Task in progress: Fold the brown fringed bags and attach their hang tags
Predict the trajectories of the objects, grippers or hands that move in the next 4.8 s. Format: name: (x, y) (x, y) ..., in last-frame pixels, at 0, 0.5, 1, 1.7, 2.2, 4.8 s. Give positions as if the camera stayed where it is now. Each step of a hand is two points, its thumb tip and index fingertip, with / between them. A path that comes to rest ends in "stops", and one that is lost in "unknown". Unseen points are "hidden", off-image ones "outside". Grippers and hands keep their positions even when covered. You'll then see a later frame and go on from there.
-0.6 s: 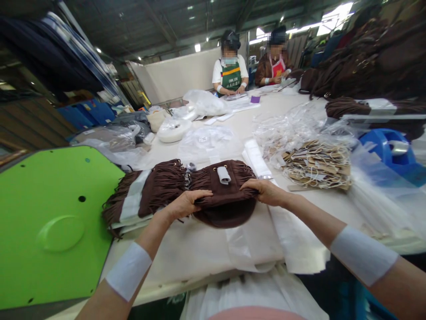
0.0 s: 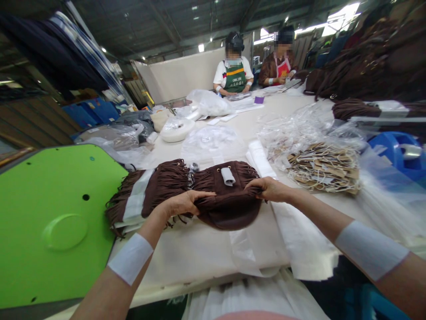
left hand: (197, 214)/(216, 196) (202, 211)/(216, 196) (202, 216)/(220, 207) (197, 212)/(217, 202) (199, 208)/(222, 201) unknown
right hand: (260, 197)/(244, 193) (261, 196)/(245, 193) (261, 201)/(246, 201) (268, 205)/(244, 198) (261, 205)/(243, 198) unknown

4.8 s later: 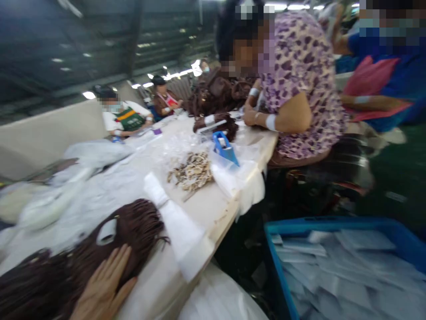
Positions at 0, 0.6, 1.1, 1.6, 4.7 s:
brown fringed bag: hidden (112, 252) (103, 256) (101, 252) (105, 248)
translucent wrapping strip: (135, 300) (135, 300) (135, 300) (135, 300) (117, 241)
white foam insert: hidden hidden outside (109, 276) hidden

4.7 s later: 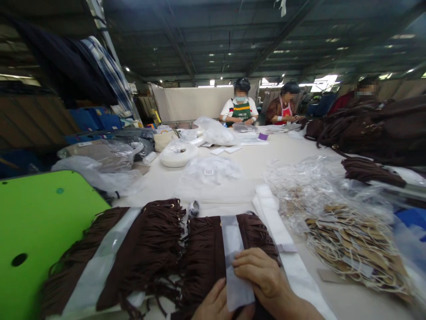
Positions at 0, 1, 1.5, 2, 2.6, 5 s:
brown fringed bag: (230, 262) (233, 267) (232, 264) (231, 276) (233, 279) (227, 268)
translucent wrapping strip: (235, 258) (237, 212) (229, 209) (235, 273) (237, 276) (232, 265)
left hand: (239, 308)/(253, 306) (241, 318)/(251, 308) (242, 315)/(249, 305) outside/(230, 309) outside/(244, 306) (236, 314)/(243, 306)
right hand: (239, 273)/(234, 278) (236, 206)/(232, 208) (234, 206)/(231, 208) (249, 313)/(236, 308) outside (220, 228)/(217, 229)

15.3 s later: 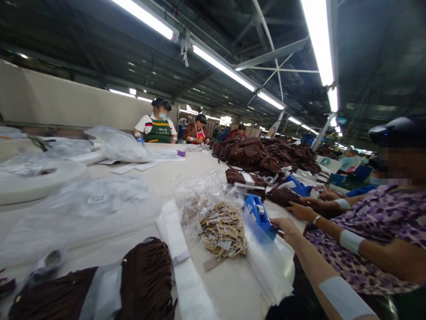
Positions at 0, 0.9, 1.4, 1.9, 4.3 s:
brown fringed bag: (100, 295) outside outside outside (127, 264)
translucent wrapping strip: (103, 292) outside outside outside (107, 270)
piece of clear tape: hidden (283, 262) outside outside hidden
left hand: (178, 243)/(183, 226) outside outside outside (185, 269)/(196, 254)
right hand: (270, 209)/(271, 209) (260, 265)/(263, 258) outside outside unknown

